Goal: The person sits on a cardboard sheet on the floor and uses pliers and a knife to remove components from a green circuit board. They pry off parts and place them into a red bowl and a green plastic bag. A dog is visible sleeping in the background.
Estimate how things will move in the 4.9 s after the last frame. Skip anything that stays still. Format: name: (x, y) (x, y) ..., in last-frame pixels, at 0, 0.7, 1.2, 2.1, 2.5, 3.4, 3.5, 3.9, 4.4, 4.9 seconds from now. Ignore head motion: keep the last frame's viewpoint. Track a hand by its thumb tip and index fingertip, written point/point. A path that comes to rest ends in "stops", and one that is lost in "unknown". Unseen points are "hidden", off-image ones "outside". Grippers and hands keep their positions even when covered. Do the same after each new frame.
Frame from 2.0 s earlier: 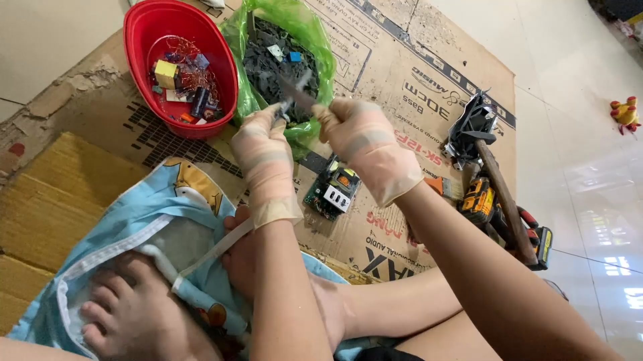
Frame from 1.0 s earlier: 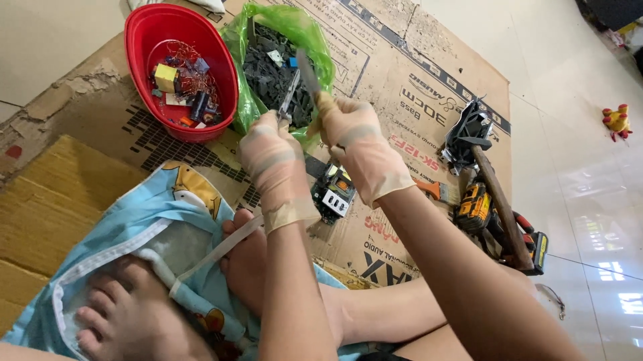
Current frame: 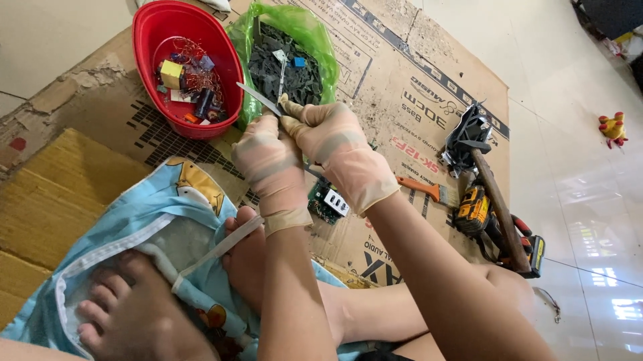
silver metal heat sink strip: (281, 86) (279, 90) (278, 89) (284, 92) (285, 96) (271, 76) (272, 85) (292, 90) (293, 98) (303, 98)
knife with yellow handle: (285, 118) (320, 91) (299, 82) (301, 87) (307, 71) (322, 76) (313, 82) (317, 94) (323, 104) (321, 112)
left hand: (282, 115)/(283, 128) (274, 126)/(267, 107) (273, 123)/(265, 102) (269, 134)/(262, 109) (271, 135)/(265, 109) (276, 110)/(261, 101) (278, 117)/(274, 112) (282, 119)/(289, 117) (285, 122)/(293, 129) (293, 124)/(304, 129)
right hand: (283, 126)/(288, 127) (309, 84)/(332, 77) (296, 78)/(287, 54) (298, 88)/(291, 61) (307, 74)/(305, 77) (323, 70)/(323, 69) (300, 69)/(320, 80) (312, 85)/(309, 113) (317, 110)/(316, 126) (324, 117)/(326, 119)

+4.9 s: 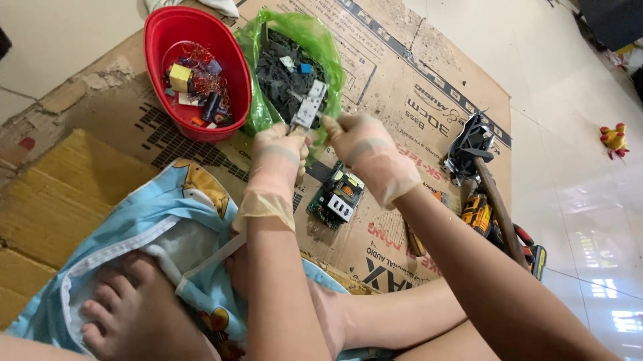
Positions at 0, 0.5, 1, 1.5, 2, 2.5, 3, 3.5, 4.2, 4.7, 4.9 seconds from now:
silver metal heat sink strip: (308, 106) (298, 111) (251, 81) (188, 90) (191, 100) stops
knife with yellow handle: (327, 120) (333, 127) (332, 160) (360, 214) (394, 268) (380, 266) (392, 266) stops
green circuit board: (340, 191) (340, 191) (340, 191) (340, 191) (340, 191) (340, 191) (340, 191) (332, 203) (317, 216) (324, 213) (313, 210)
left hand: (298, 131)/(310, 137) (301, 121)/(311, 128) (259, 97)/(260, 105) (251, 106)/(240, 118) (326, 176)/(314, 174) (311, 190)/(299, 186) (344, 209)/(315, 197) (356, 235)/(332, 185) (321, 245)/(307, 193) (339, 238)/(312, 191) (329, 235)/(302, 192)
right hand: (329, 125)/(331, 126) (331, 120)/(328, 137) (331, 147)/(330, 166) (352, 190)/(336, 207) (369, 234)/(360, 227) (368, 239)/(356, 232) (410, 244)/(409, 235) (411, 246)/(408, 248) (393, 236)/(382, 245) (404, 248)/(398, 254) (492, 256)/(485, 262)

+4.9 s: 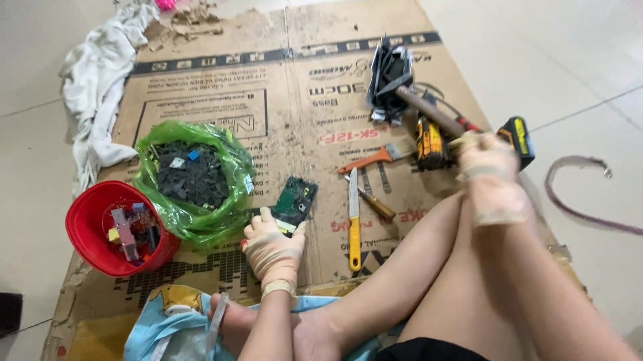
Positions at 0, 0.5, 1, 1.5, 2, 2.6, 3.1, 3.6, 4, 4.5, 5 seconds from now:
green circuit board: (286, 216) (284, 218) (284, 217) (282, 214) (281, 219) (257, 217) (257, 216) (255, 197) (266, 166) (271, 144) (270, 148)
red and black pliers: (465, 122) (467, 132) (432, 135) (327, 191) (318, 195) (331, 221) (324, 222) (331, 232) (334, 210) (337, 195) (344, 193)
left hand: (306, 227)/(265, 211) (304, 227)/(265, 212) (305, 227)/(263, 211) (305, 223)/(265, 210) (296, 231)/(272, 208) (273, 232)/(255, 206) (265, 215)/(264, 196) (270, 188)/(271, 174) (271, 174)/(275, 137) (277, 159)/(274, 133) (274, 162)/(271, 133)
right hand: (468, 133)/(473, 141) (465, 130)/(485, 146) (450, 138)/(456, 146) (338, 205)/(353, 207) (319, 191)/(326, 199) (348, 216)/(358, 224) (342, 214)/(351, 222) (355, 252)/(341, 252) (325, 244)/(315, 229) (330, 236)/(325, 198) (342, 223)/(329, 205)

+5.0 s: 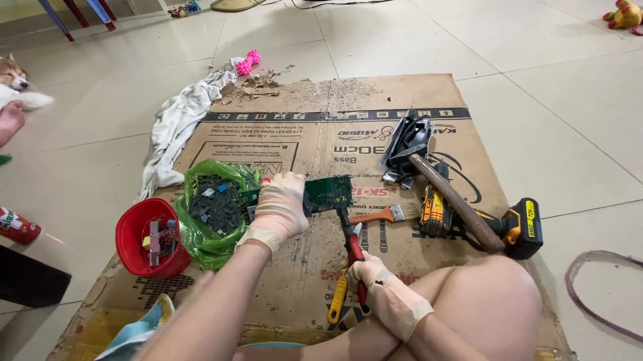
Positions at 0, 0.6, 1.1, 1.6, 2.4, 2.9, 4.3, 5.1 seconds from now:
green circuit board: (295, 198) (298, 206) (252, 194) (95, 176) (36, 155) outside (14, 139) outside
red and black pliers: (355, 251) (360, 257) (331, 263) (209, 254) (180, 242) (152, 235) (148, 239) (122, 246)
left hand: (295, 211)/(299, 184) (296, 220)/(297, 196) (251, 210)/(259, 184) (76, 212)/(100, 172) (27, 190)/(43, 134) outside/(10, 107) (5, 182)/(22, 117) outside
right hand: (358, 282)/(348, 261) (365, 286)/(358, 270) (330, 302)/(320, 276) (203, 301)/(198, 271) (180, 289)/(172, 253) (149, 287)/(141, 255) (141, 294)/(138, 262) (114, 311)/(110, 279)

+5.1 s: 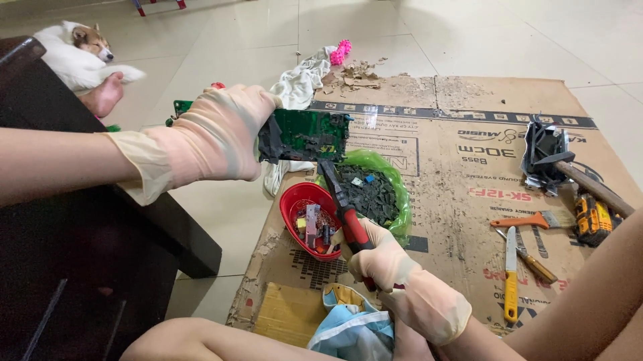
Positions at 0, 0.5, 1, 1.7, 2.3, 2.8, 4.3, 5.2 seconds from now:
green circuit board: (261, 131) (264, 128) (303, 116) (305, 113) (281, 87) (276, 80) (258, 115) (311, 131)
red and black pliers: (351, 223) (353, 221) (381, 213) (384, 211) (364, 199) (360, 195) (352, 211) (390, 225)
left hand: (246, 165)/(261, 120) (256, 167)/(271, 106) (289, 147)/(305, 99) (285, 132)/(295, 107) (263, 116)/(280, 84) (253, 105)/(269, 76) (244, 149)/(260, 100) (303, 162)/(314, 114)
right hand: (353, 276)/(343, 250) (358, 272)/(345, 243) (381, 261)/(370, 233) (384, 257)/(368, 225) (370, 245)/(348, 216) (366, 244)/(344, 214) (350, 260)/(340, 233) (388, 274)/(381, 246)

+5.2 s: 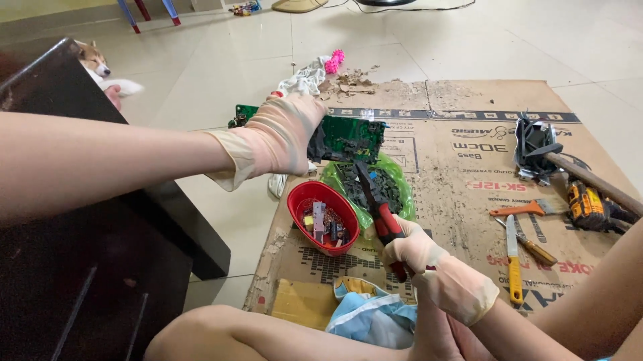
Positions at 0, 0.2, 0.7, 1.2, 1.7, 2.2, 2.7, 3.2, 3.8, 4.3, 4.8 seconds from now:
green circuit board: (308, 135) (305, 139) (307, 147) (314, 126) (308, 120) (311, 124) (318, 123) (319, 124) (319, 137) (383, 170) (438, 227)
red and black pliers: (384, 219) (384, 221) (386, 234) (396, 214) (385, 191) (378, 189) (375, 191) (387, 190) (394, 199) (459, 227) (524, 266)
left hand: (302, 164)/(310, 121) (302, 161)/(308, 126) (297, 164)/(305, 146) (304, 148)/(307, 133) (306, 144)/(307, 117) (300, 132)/(304, 109) (309, 132)/(314, 113) (319, 143)/(318, 121) (314, 155)/(316, 127) (383, 191)/(385, 168) (448, 245)/(438, 223)
right hand: (384, 263)/(376, 239) (382, 262)/(376, 239) (391, 259)/(381, 250) (390, 238)/(385, 238) (381, 216)/(382, 218) (372, 218)/(363, 215) (364, 214)/(355, 218) (378, 219)/(380, 208) (393, 230)/(380, 221) (457, 261)/(461, 265) (543, 278)/(550, 298)

